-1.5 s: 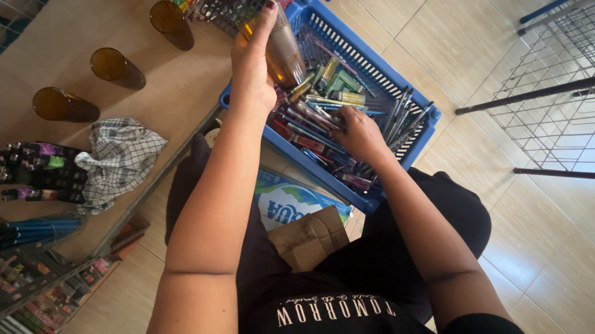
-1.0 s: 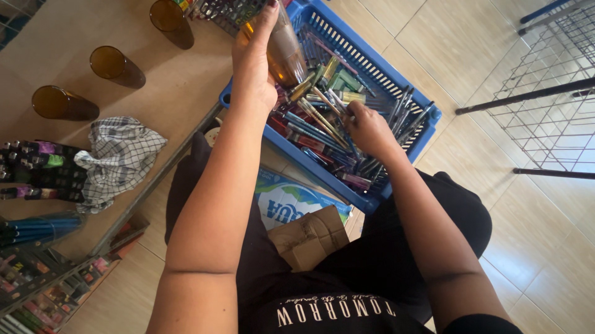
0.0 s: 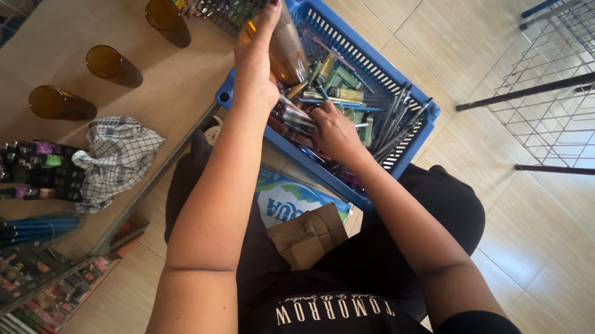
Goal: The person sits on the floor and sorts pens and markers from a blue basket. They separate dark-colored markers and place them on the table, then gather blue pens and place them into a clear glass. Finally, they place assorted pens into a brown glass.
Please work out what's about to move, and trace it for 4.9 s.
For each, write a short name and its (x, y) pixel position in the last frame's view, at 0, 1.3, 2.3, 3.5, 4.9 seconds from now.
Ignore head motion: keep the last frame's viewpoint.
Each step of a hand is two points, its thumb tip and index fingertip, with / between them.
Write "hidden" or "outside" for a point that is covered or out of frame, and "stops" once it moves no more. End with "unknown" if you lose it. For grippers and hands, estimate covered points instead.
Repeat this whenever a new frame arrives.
brown glass: (283, 48) (285, 44) (287, 44) (287, 41) (281, 33)
bunch of assorted pens: (299, 115) (323, 98) (335, 67) (351, 50) (334, 56)
left hand: (273, 12)/(275, 6) (271, 9)/(274, 6) (272, 7)/(274, 4) (270, 6)/(273, 2) outside
right hand: (314, 128)/(315, 115) (327, 117)/(333, 101) (335, 91)/(341, 81) (353, 81)/(358, 72) (340, 74)/(352, 66)

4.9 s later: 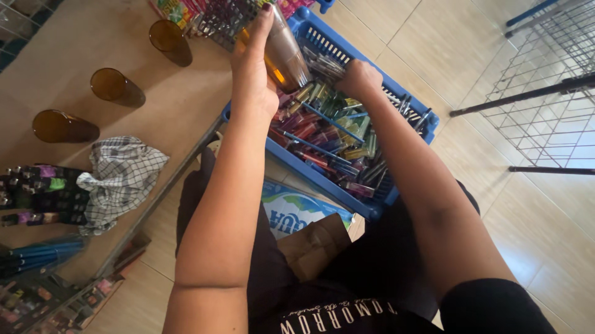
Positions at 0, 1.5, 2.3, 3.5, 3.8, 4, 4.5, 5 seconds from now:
brown glass: (282, 54) (315, 123) (377, 156) (393, 151) (391, 148) (390, 144) (393, 141) (394, 154)
bunch of assorted pens: (331, 70) (431, 90) (436, 107) (418, 120) (418, 119) (411, 127) (420, 132) (409, 144)
left hand: (264, 19)/(266, 15) (348, 110)/(329, 95) (390, 174)/(375, 137) (401, 157)/(397, 134) (403, 154)/(395, 125) (405, 148)/(393, 119) (410, 150)/(395, 117) (412, 165)/(398, 134)
right hand: (337, 87)/(349, 79) (413, 109)/(409, 104) (436, 98)/(431, 95) (395, 125)/(401, 121) (393, 126)/(401, 118) (388, 132)/(399, 122) (399, 136)/(412, 119) (402, 134)/(400, 131)

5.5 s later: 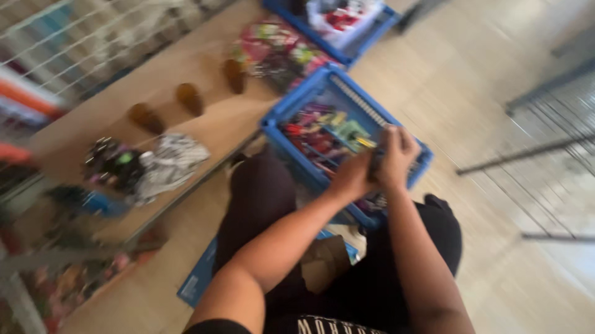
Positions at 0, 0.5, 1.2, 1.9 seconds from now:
brown glass: (376, 163) (324, 137) (164, 229) (195, 114)
bunch of assorted pens: (382, 150) (331, 125) (157, 216) (193, 102)
left hand: (385, 179)/(379, 151) (344, 143)/(315, 117) (184, 220)/(163, 224) (213, 114)/(184, 108)
right hand: (392, 129)/(385, 138) (387, 132)/(397, 111) (378, 135)/(386, 116) (371, 139)/(379, 118)

